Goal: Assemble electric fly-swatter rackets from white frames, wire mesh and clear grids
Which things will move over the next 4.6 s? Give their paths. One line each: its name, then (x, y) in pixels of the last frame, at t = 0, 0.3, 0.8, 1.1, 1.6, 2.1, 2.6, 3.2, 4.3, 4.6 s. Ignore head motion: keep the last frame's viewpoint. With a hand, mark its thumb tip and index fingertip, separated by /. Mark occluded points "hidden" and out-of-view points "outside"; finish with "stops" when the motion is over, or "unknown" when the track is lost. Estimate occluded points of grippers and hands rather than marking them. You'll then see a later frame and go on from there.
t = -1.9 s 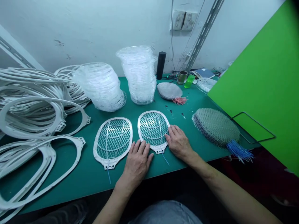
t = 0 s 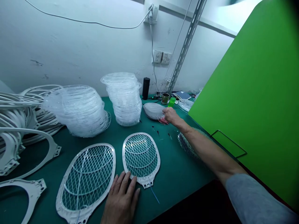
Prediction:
fine wire mesh with red lead: (155, 110) (158, 97) (166, 134) (149, 170) (140, 155) (142, 158) stops
left hand: (137, 191)/(137, 176) (135, 190)/(136, 175) (138, 163)/(140, 155) (129, 150)/(131, 146) (127, 168)/(128, 160) (126, 160)/(124, 151) (128, 160)/(125, 151) (130, 162)/(129, 154) (131, 166)/(131, 158) (131, 166)/(131, 159)
right hand: (164, 113)/(164, 115) (169, 96)/(168, 96) (183, 118)/(180, 117) (171, 187)/(161, 185) (165, 145)/(162, 143) (157, 152)/(156, 146) (155, 150)/(154, 146) (155, 149)/(154, 147) (156, 149)/(156, 150) (155, 150)/(156, 153)

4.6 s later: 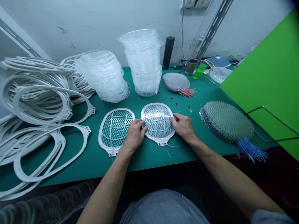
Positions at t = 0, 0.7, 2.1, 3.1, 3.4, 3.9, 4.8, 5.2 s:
left hand: (147, 127)/(148, 122) (148, 127)/(147, 121) (159, 130)/(161, 124) (164, 136)/(166, 130) stops
right hand: (171, 117)/(172, 120) (169, 118)/(172, 116) (166, 124)/(167, 117) (167, 145)/(162, 145) (166, 145)/(162, 146) (164, 145)/(160, 146) stops

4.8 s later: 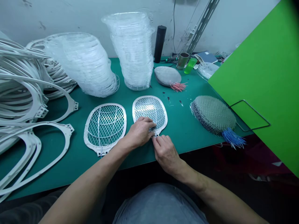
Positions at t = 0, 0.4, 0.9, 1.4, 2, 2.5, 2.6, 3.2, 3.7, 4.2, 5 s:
white racket frame with grid and blue wire: (105, 126) (105, 126) (105, 126) (105, 129) (81, 162) (129, 130) (135, 131) (145, 126) stops
white racket frame with grid and blue wire: (150, 114) (150, 114) (150, 114) (150, 114) (150, 114) (150, 114) (150, 114) (150, 114) (150, 114) (150, 114) (144, 123)
fine wire mesh with red lead: (150, 113) (150, 113) (150, 113) (144, 121) stops
left hand: (154, 132)/(157, 126) (154, 133)/(157, 126) (154, 133)/(157, 126) (132, 141)/(129, 127) (87, 187)/(87, 172) (105, 146)/(107, 139) (114, 144)/(116, 138) (127, 112)/(126, 112) (126, 111)/(127, 110) stops
right hand: (157, 143)/(153, 145) (157, 143)/(153, 143) (164, 127)/(162, 123) (156, 128)/(157, 118) (155, 128)/(155, 119) (155, 118)/(151, 112) (158, 117)/(155, 112) (157, 108)/(154, 107) (156, 106)/(153, 107) stops

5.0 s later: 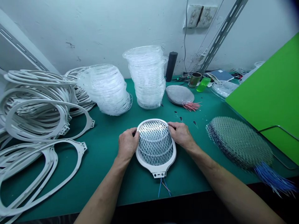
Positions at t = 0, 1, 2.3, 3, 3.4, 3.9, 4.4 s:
left hand: (138, 131)/(138, 128) (139, 131)/(139, 128) (139, 132)/(140, 128) (140, 134)/(144, 125) (153, 130)/(148, 121) (153, 131)/(148, 121) (154, 132)/(149, 121)
right hand: (169, 126)/(165, 126) (169, 126)/(165, 126) (169, 128)/(167, 130) (169, 129)/(167, 130) (168, 128)/(167, 128) (158, 126)/(157, 120) (157, 129)/(159, 119)

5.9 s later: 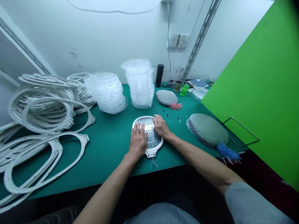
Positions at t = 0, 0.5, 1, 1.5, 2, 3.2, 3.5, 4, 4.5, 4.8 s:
white racket frame with grid and blue wire: (148, 134) (146, 153) (130, 139) (132, 141) (132, 140) (141, 137) (139, 135) (137, 132) stops
white racket frame with grid and blue wire: (148, 135) (146, 154) (130, 140) (132, 142) (132, 142) (141, 138) (139, 137) (137, 133) stops
fine wire mesh with red lead: (148, 133) (146, 151) (130, 140) (132, 143) (134, 142) (141, 136) (139, 136) stops
left hand: (147, 132)/(144, 124) (141, 176)/(144, 187) (108, 156)/(110, 159) (124, 144)/(130, 135) (136, 138)/(138, 134) (132, 152)/(139, 146) (127, 142)/(132, 136) (139, 135)/(143, 129) (143, 133)/(143, 132) (140, 132)/(142, 128)
right hand: (153, 118)/(151, 115) (151, 131)/(149, 129) (152, 127)/(147, 121) (149, 137)/(143, 134) (146, 137)/(140, 134) (156, 127)/(157, 132) (161, 135)/(156, 128) (152, 133)/(146, 128) (148, 130)/(141, 128) (150, 129)/(144, 128)

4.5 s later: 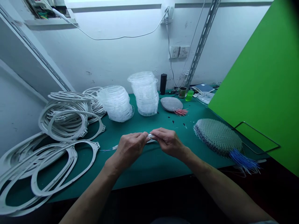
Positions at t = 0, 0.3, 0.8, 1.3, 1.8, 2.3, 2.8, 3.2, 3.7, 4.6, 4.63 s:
white racket frame with grid and blue wire: (143, 139) (144, 139) (145, 137) (147, 137) (146, 136) (145, 135) (144, 135) (144, 133) (145, 133) (142, 135) (142, 135)
white racket frame with grid and blue wire: (143, 141) (144, 140) (145, 138) (147, 138) (146, 137) (145, 136) (144, 136) (144, 134) (145, 134) (142, 136) (142, 136)
fine wire mesh with red lead: (144, 141) (145, 140) (146, 139) (147, 138) (146, 138) (146, 137) (146, 136) (146, 135) (147, 134) (145, 136) (145, 136)
left hand: (148, 140)/(149, 138) (146, 139)/(148, 134) (142, 137)/(144, 133) (131, 139)/(136, 134) (135, 138)/(138, 130) (147, 134)/(150, 129) (153, 135)/(154, 131) (152, 132)/(155, 127) (155, 130)/(155, 130) (154, 132)/(153, 134) (154, 131)/(152, 134)
right hand: (153, 137)/(147, 135) (155, 136)/(149, 135) (152, 133)/(148, 132) (166, 132)/(162, 129) (161, 133)/(156, 132) (157, 134)/(152, 132) (158, 134)/(155, 137) (157, 132)/(152, 127) (157, 129)/(153, 130) stops

